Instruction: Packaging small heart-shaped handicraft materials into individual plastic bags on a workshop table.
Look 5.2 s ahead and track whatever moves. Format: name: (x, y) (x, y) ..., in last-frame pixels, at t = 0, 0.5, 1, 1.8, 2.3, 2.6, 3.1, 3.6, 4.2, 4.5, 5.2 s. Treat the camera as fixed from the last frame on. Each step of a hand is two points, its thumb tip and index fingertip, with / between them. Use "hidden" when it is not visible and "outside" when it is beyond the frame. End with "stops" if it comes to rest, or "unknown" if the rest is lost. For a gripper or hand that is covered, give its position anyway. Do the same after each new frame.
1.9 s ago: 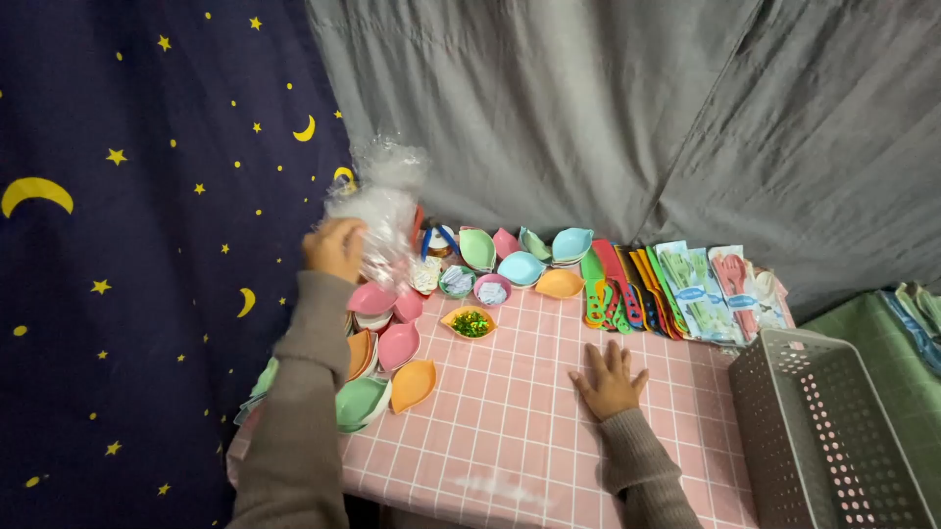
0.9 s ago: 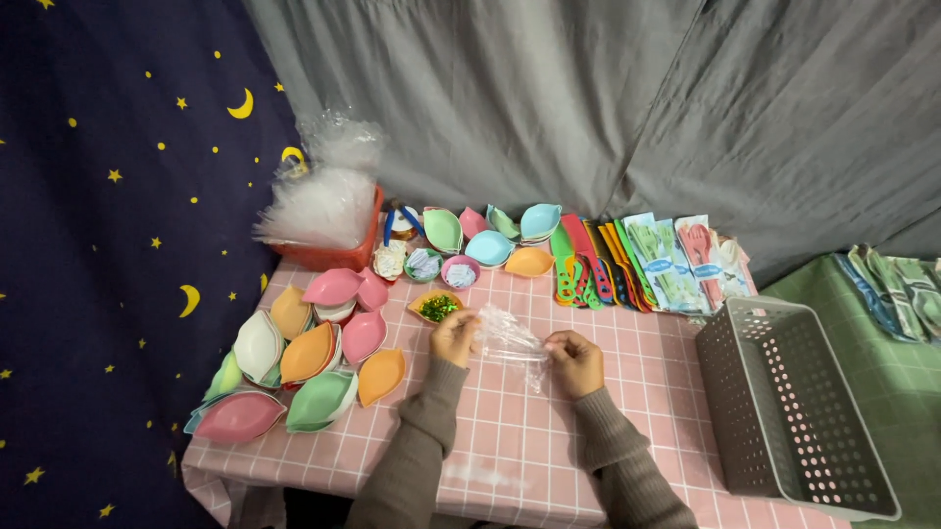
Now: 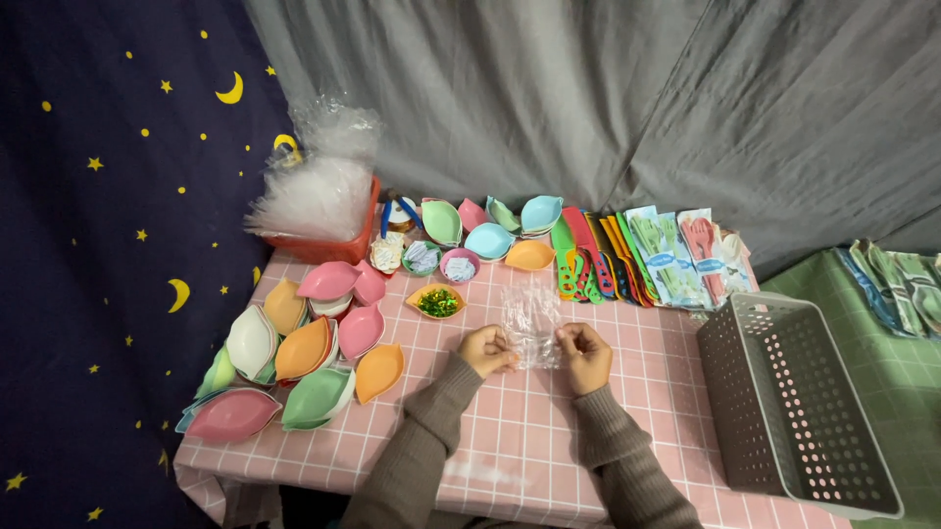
small clear plastic bag: (531, 326) (527, 345) (534, 333) (542, 341) (527, 322) (528, 324) (524, 329) (513, 385) (514, 376) (519, 368) (536, 379)
left hand: (517, 359)/(510, 344) (508, 338)/(506, 333) (511, 336)/(503, 331) (505, 332)/(501, 330) (498, 326)/(493, 325) (499, 329)/(495, 322) (498, 330)/(495, 330) (508, 341)/(496, 313) (497, 327)/(494, 308) (490, 324)/(488, 311) (510, 334)/(497, 306)
right hand: (560, 328)/(561, 330) (551, 338)/(548, 340) (566, 328)/(567, 328) (583, 321)/(584, 298) (529, 351)/(540, 323) (536, 357)/(542, 321) (541, 338)/(541, 353) (525, 377)/(534, 387) (530, 369)/(535, 384) (536, 363)/(541, 378) (536, 347)/(537, 343)

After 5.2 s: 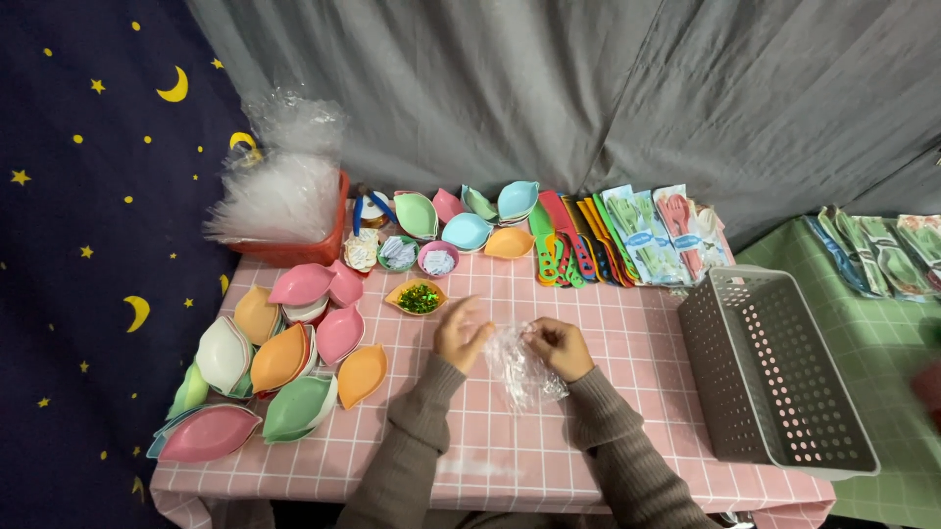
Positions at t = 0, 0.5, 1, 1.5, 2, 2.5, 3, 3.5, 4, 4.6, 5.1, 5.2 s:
small clear plastic bag: (522, 367) (513, 328) (518, 365) (521, 377) (514, 384) (508, 372) (519, 382) (523, 390) stops
left hand: (494, 325)/(478, 297) (517, 352)/(519, 331) (506, 336)/(509, 335) (524, 355)/(521, 343) (523, 348)/(519, 340) (506, 333)/(496, 315) (498, 325)/(499, 320) (496, 328)/(496, 322) (360, 207)/(357, 197) (329, 217)/(326, 212) (330, 295)/(321, 269) (323, 296)/(322, 278)
right hand: (521, 336)/(521, 331) (530, 349)/(509, 336) (526, 327)/(528, 319) (517, 334)/(518, 312) (514, 333)/(514, 313) (514, 340)/(516, 316) (508, 347)/(516, 305) (504, 358)/(505, 315) (510, 349)/(504, 338) (514, 343)/(520, 335) stops

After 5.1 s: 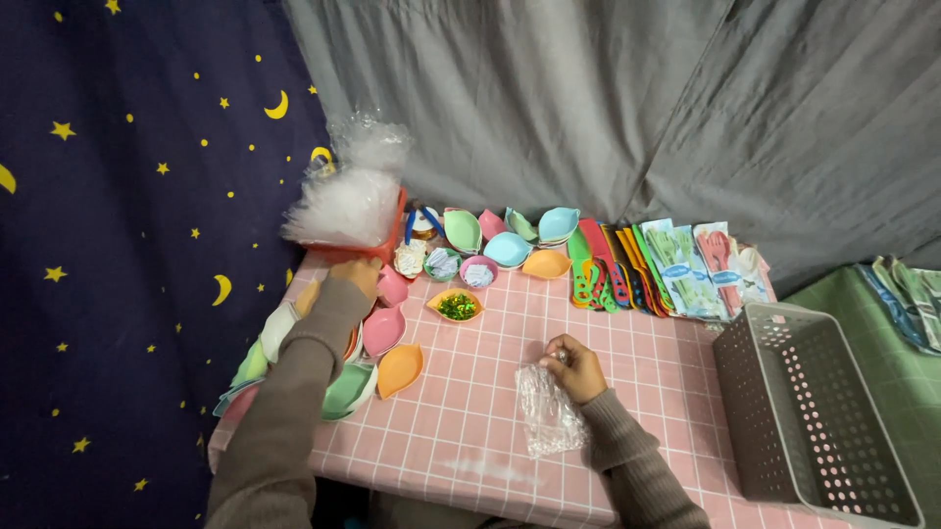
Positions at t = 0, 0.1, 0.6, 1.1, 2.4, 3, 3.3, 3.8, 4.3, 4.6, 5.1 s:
small clear plastic bag: (548, 410) (551, 407) (548, 395) (546, 390) (552, 394) (556, 371) (554, 373) (548, 380) stops
pink leaf-shaped dish: hidden hidden (503, 294) (554, 315) (576, 325) (564, 323) (563, 329) (564, 349) (561, 350) (563, 355) (560, 345)
left hand: (380, 292)/(375, 269) (373, 292)/(374, 277) (506, 298)/(509, 290) (558, 348)/(554, 343) (560, 356)/(555, 354) (549, 341)/(543, 339) (547, 339)/(539, 330) (553, 347)/(538, 318) (556, 359)/(555, 340) (554, 356)/(555, 338) (546, 349)/(549, 311)
right hand: (536, 360)/(544, 350) (542, 356)/(550, 351) (548, 348)/(555, 347) (568, 333)/(570, 339) (587, 330)/(598, 306) (567, 342)/(598, 297) (568, 337)/(579, 306) (578, 333)/(579, 318) (576, 332)/(571, 312) (569, 337)/(573, 316) (582, 334)/(577, 324)

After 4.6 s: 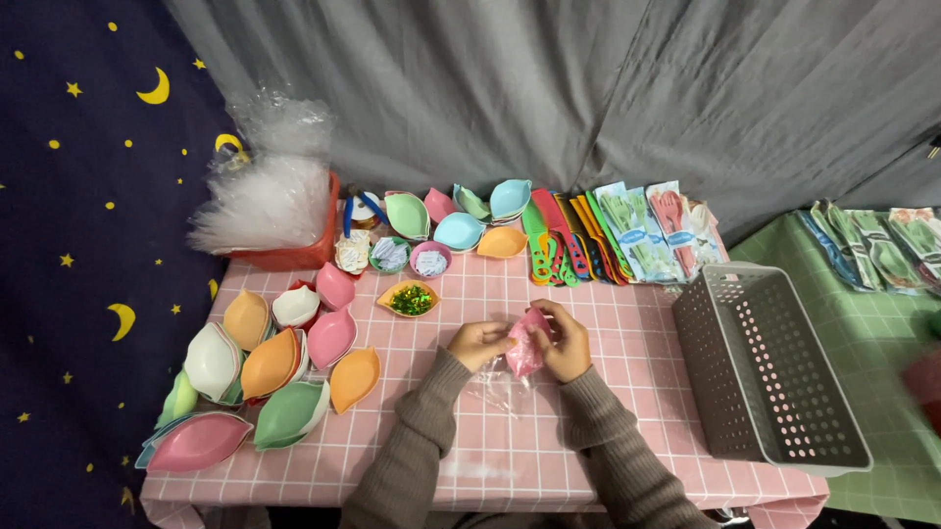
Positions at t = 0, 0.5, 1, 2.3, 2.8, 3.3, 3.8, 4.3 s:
small clear plastic bag: (509, 373) (508, 371) (527, 382) (514, 365) stops
left hand: (517, 343)/(517, 323) (508, 339)/(507, 297) (515, 361)/(513, 297) (506, 340)/(514, 313) (424, 281)/(425, 279) (353, 269)/(356, 267) (354, 266)/(360, 275) (442, 298)/(450, 296)
right hand: (530, 322)/(533, 300) (543, 318)/(538, 307) (539, 324)/(542, 327) (539, 316)/(535, 313) (535, 319)/(534, 312) (534, 322)/(533, 315) (532, 323)/(531, 316) (528, 329)/(531, 325)

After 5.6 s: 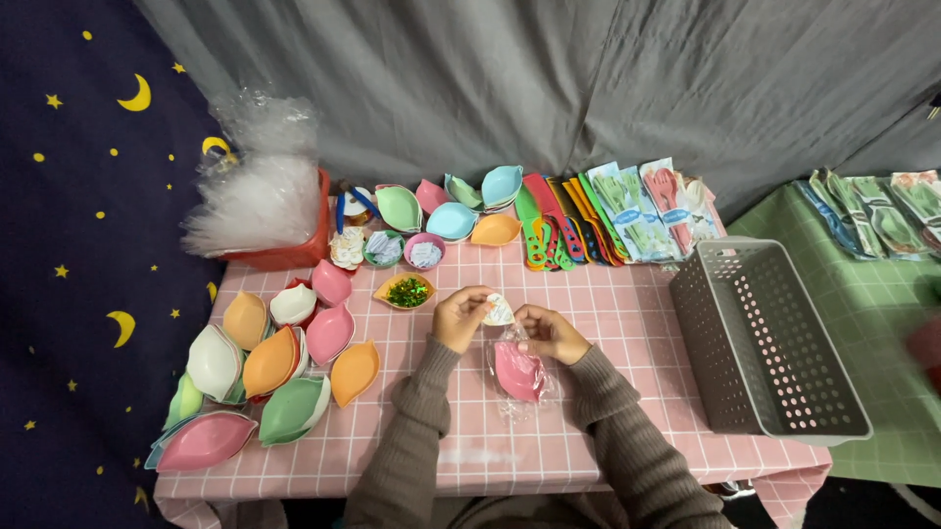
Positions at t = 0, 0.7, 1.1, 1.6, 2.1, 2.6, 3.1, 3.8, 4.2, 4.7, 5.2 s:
small clear plastic bag: (519, 369) (518, 372) (514, 371) (518, 327) (517, 319) (518, 320) (523, 320) (522, 325) (524, 337) stops
pink leaf-shaped dish: (518, 369) (518, 368) (511, 368) (511, 327) (511, 319) (513, 319) (516, 318) (516, 323) (527, 335) stops
white heart-shaped tag: (497, 310) (502, 325) (503, 329) (536, 296) (537, 300) (526, 304) (525, 323) (519, 337) (527, 345) stops
left hand: (490, 304)/(491, 290) (501, 317)/(504, 305) (505, 319)/(507, 308) (508, 312)/(486, 288) (521, 351)/(497, 294) (520, 347)/(503, 295) (517, 347)/(505, 301) (509, 335)/(489, 301) (375, 274)/(359, 254) (370, 269)/(347, 236) (354, 259)/(348, 242)
right hand: (515, 346)/(509, 326) (514, 337)/(518, 326) (510, 334)/(515, 322) (536, 299)/(540, 296) (555, 293)/(550, 301) (543, 296)/(534, 305) (561, 284)/(544, 292) (541, 304)/(539, 302) stops

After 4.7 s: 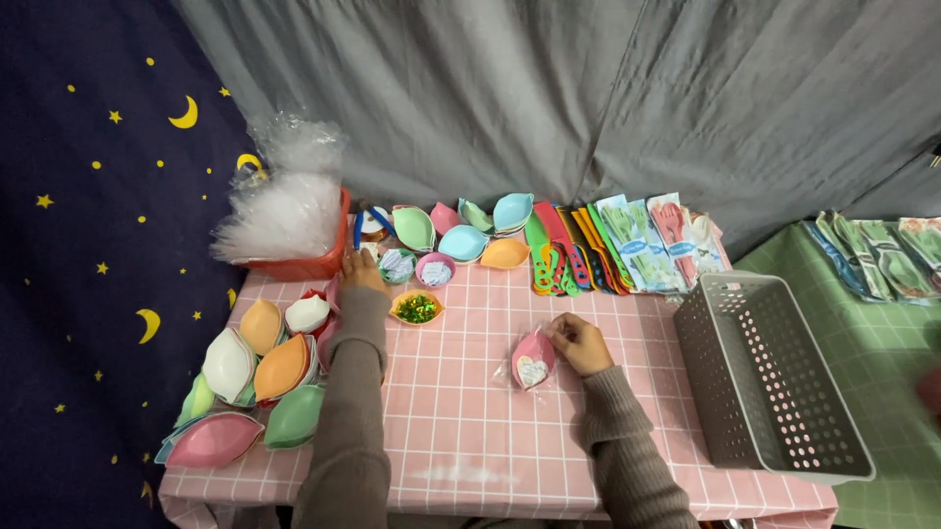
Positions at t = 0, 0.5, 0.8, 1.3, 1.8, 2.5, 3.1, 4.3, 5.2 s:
small clear plastic bag: (531, 363) (530, 363) (530, 364) (529, 364) (529, 364) (528, 368) (527, 367) (522, 361) (546, 329)
pink leaf-shaped dish: (532, 359) (531, 360) (532, 361) (530, 361) (530, 362) (528, 365) (529, 364) (519, 359) (542, 327)
white heart-shaped tag: (531, 370) (530, 371) (530, 373) (529, 373) (528, 373) (527, 377) (526, 374) (523, 373) (542, 339)
small red dish of white heart tags: (362, 256) (360, 260) (362, 258) (360, 264) (362, 264) (479, 293) stops
left hand: (384, 285)/(365, 253) (370, 275)/(366, 258) (370, 261)/(368, 259) (376, 273)/(374, 272) (374, 278)/(368, 260) (485, 310)/(485, 291) (488, 314)/(490, 280) (531, 365)/(511, 314) (474, 315)/(472, 311)
right hand: (547, 332)/(549, 330) (545, 333)/(547, 330) (545, 334)/(548, 330) (544, 335)/(546, 332) (542, 335)/(544, 333) (542, 336)/(545, 333) (543, 338)/(545, 335) (540, 328)/(544, 327) (571, 302)/(576, 297)

